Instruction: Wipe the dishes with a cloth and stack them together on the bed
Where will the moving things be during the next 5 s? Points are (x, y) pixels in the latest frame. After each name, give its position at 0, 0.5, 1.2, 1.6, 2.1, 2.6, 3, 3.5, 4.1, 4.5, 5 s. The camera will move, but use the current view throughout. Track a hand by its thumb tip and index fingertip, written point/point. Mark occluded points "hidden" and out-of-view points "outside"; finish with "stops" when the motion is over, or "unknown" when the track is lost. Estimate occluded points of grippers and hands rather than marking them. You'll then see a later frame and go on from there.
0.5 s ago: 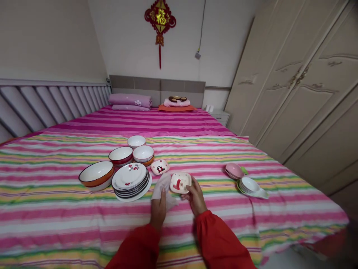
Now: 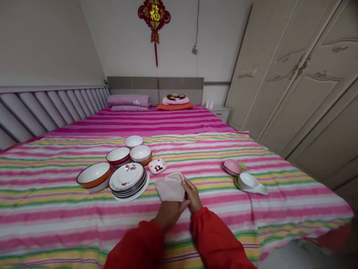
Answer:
pale pink cloth: (170, 188) (164, 191) (164, 189) (173, 180) (168, 185) (168, 181) (170, 187) (165, 181) (168, 187) (163, 182) (164, 189)
small white square dish with red cartoon print: (177, 178) (175, 184) (176, 184) (179, 186) (178, 182) (179, 186) (181, 181) (177, 188) (180, 181) (176, 188) (180, 182)
left hand: (188, 200)/(185, 184) (183, 205)/(180, 191) (175, 197)/(177, 188) (179, 178)/(181, 181) (170, 181)/(173, 187) (172, 179)/(174, 182) (173, 183)/(176, 186) (170, 181)/(173, 181) (172, 184)/(172, 190) (168, 181)/(173, 180) (171, 187)/(168, 198)
right hand: (182, 181)/(181, 175) (181, 182)/(178, 177) (182, 182)/(179, 176) (179, 185)/(179, 176) (183, 185)/(185, 172) (180, 184)/(179, 179) (182, 184)/(183, 176) (179, 185)/(178, 182) (182, 183)/(184, 181) (180, 183)/(180, 184) (183, 182)/(185, 182)

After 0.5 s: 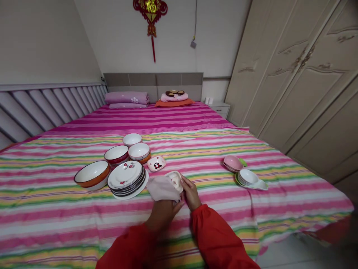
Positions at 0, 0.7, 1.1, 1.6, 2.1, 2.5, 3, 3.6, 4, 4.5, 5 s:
pale pink cloth: (163, 189) (163, 186) (172, 178) (167, 183) (167, 179) (169, 184) (165, 179) (167, 185) (163, 179) (163, 187) (163, 179)
left hand: (182, 202)/(180, 188) (174, 195)/(176, 185) (179, 176)/(181, 178) (169, 179)/(173, 184) (172, 177)/(174, 179) (172, 181)/(175, 184) (169, 179)/(172, 179) (171, 182)/(172, 188) (168, 178)/(172, 178) (170, 184)/(167, 196) (172, 182)/(172, 182)
right hand: (180, 179)/(178, 174) (181, 179)/(178, 174) (179, 182)/(178, 174) (182, 182)/(185, 169) (180, 182)/(178, 176) (181, 182)/(182, 173) (179, 183)/(178, 179) (182, 180)/(183, 178) (179, 181)/(180, 181) (183, 180)/(185, 179) (179, 182)/(179, 181)

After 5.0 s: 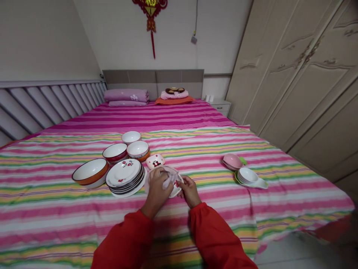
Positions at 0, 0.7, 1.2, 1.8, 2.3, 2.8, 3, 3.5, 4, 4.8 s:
pale pink cloth: (161, 178) (161, 182) (161, 185) (163, 183) (165, 180) (176, 174) (173, 176) (176, 181) stops
small white square dish with red cartoon print: (173, 184) (175, 179) (176, 178) (176, 178) (179, 178) (184, 176) (184, 177) (193, 176) stops
right hand: (177, 180)/(178, 179) (179, 180)/(179, 173) (179, 182)/(179, 172) (180, 182)/(179, 173) (181, 181)/(180, 172) (180, 181)/(179, 174) (181, 181)/(181, 175) (187, 174)/(182, 170) unknown

